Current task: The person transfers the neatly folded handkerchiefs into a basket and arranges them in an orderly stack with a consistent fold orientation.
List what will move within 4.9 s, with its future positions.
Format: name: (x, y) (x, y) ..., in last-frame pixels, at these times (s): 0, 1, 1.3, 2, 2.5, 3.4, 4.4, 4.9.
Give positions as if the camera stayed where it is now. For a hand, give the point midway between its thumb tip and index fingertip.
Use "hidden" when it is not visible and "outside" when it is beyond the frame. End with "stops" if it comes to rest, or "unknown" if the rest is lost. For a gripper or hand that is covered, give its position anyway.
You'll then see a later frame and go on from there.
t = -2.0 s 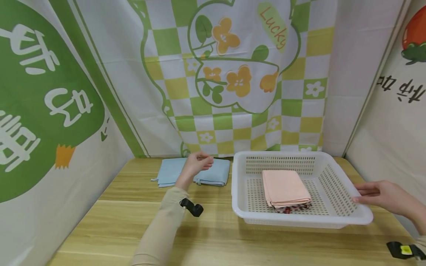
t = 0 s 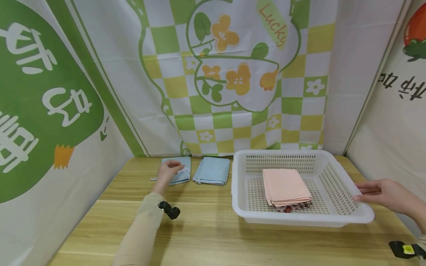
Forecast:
left hand: (178, 163) (166, 167) (163, 168) (158, 169) (157, 170) stops

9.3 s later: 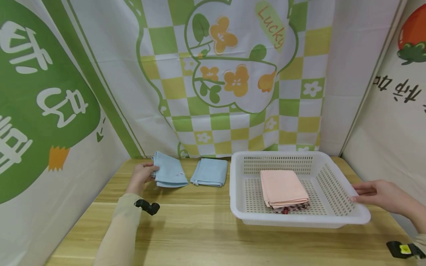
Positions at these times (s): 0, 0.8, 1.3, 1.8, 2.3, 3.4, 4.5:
light blue folded handkerchief: (169, 171) (169, 170) (169, 170) (170, 168) (172, 166) (182, 164) (193, 160)
left hand: (153, 164) (153, 163) (153, 162) (154, 161) (155, 160) (165, 157) (176, 153)

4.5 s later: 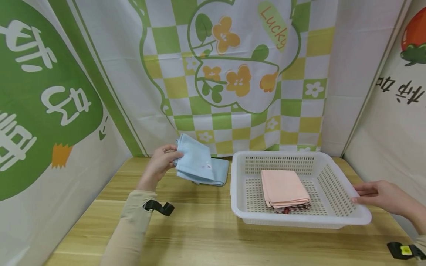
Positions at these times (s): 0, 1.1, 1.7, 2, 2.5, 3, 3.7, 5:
light blue folded handkerchief: (194, 160) (209, 157) (218, 157) (221, 157) (228, 157) (236, 158) (247, 159) (265, 160)
left hand: (177, 152) (190, 149) (199, 149) (203, 148) (210, 148) (218, 150) (229, 150) (247, 150)

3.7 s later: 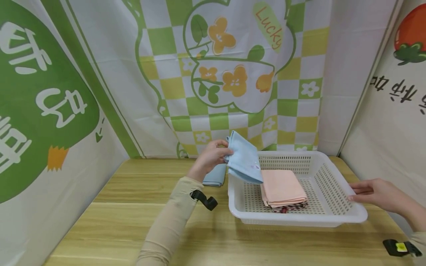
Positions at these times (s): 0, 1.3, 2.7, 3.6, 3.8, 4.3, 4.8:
light blue folded handkerchief: (244, 159) (262, 160) (279, 165) (288, 167) (291, 169) (291, 176) (289, 179)
left hand: (226, 150) (244, 150) (262, 155) (271, 156) (274, 158) (273, 163) (269, 168)

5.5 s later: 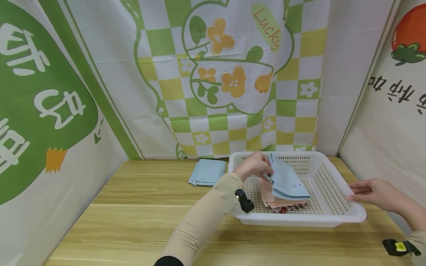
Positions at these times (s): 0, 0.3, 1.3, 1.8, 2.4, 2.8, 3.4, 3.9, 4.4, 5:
left hand: (265, 170) (265, 170) (258, 166) (251, 163) (244, 161) (240, 160) (231, 159) (224, 157) (217, 160) (210, 164)

